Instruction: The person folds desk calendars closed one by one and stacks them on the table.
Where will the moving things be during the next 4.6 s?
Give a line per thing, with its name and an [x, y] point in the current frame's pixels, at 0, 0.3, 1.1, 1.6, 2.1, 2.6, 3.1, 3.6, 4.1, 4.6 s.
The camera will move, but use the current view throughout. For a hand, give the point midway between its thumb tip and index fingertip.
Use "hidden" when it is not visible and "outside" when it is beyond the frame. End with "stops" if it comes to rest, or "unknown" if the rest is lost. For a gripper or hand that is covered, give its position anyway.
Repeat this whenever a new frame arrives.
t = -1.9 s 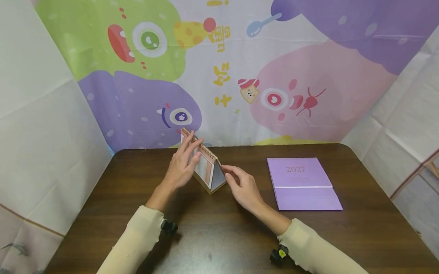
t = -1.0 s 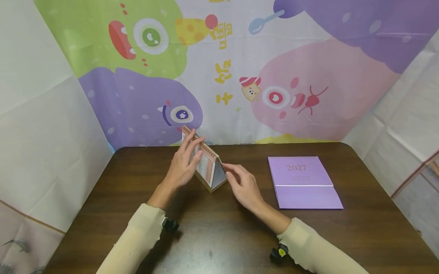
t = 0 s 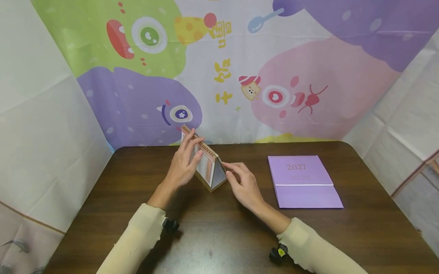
spiral-bound desk calendar: [204, 161] [205, 161] [207, 159] [206, 158] [204, 154] [199, 157] [193, 156] [193, 160] [200, 160] [201, 160]
left hand: [202, 145] [202, 145] [202, 145] [201, 146] [197, 144] [163, 134] [141, 136] [147, 146] [165, 151] [173, 148]
right hand: [222, 166] [223, 165] [226, 149] [220, 147] [211, 151] [203, 164] [202, 174] [204, 180] [205, 181] [208, 176]

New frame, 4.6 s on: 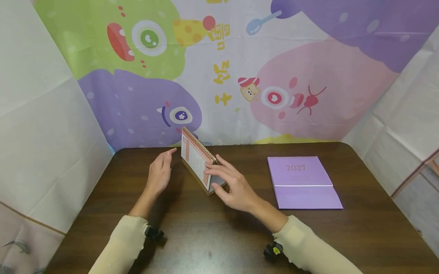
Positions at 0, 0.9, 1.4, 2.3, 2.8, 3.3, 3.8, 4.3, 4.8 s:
left hand: [173, 149] [180, 144] [184, 137] [190, 131] stops
right hand: [208, 177] [222, 171] [224, 169] [221, 170] [221, 169] [221, 170] [221, 169] [222, 169] [227, 161]

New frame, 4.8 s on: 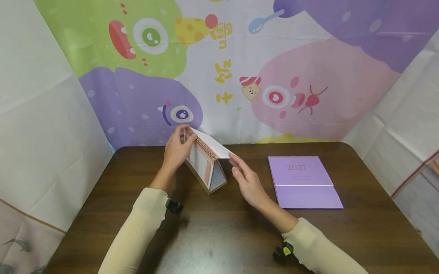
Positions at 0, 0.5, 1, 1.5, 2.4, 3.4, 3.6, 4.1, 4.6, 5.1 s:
spiral-bound desk calendar: [206, 160] [206, 159] [207, 158] [206, 156] [199, 156] [193, 157] [193, 159] [196, 160] [200, 160] [201, 160]
left hand: [191, 130] [191, 130] [191, 130] [191, 130] [172, 120] [147, 126] [148, 128] [161, 133] [175, 136] [177, 138]
right hand: [228, 160] [230, 152] [229, 150] [220, 154] [209, 164] [207, 172] [207, 173] [207, 176] [208, 177] [216, 173]

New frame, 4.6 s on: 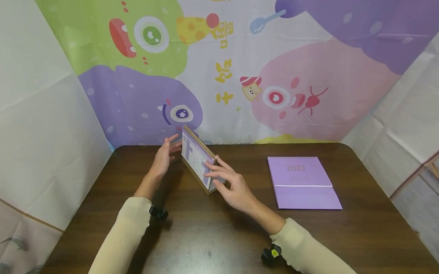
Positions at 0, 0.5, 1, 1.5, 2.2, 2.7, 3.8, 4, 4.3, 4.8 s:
left hand: [174, 136] [177, 137] [181, 133] [187, 132] [193, 132] stops
right hand: [207, 177] [215, 173] [223, 168] [230, 166] [225, 167] [224, 166] [226, 164] [226, 165] [226, 165] [231, 159]

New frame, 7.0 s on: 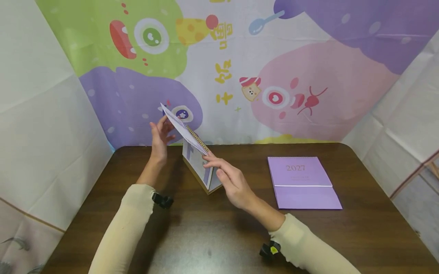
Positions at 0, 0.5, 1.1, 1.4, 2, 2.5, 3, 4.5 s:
left hand: [164, 117] [155, 120] [151, 124] [165, 131] [174, 141] [178, 137] [179, 134] [190, 128]
right hand: [209, 166] [210, 168] [209, 169] [208, 173] [204, 179] [202, 181] [207, 178] [222, 171]

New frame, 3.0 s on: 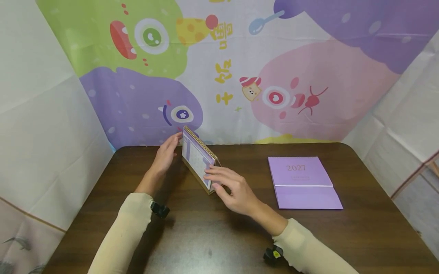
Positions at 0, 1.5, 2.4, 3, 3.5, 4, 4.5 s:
left hand: [179, 135] [190, 128] stops
right hand: [207, 178] [222, 171] [221, 169] [224, 167] [222, 168] [224, 166] [225, 161]

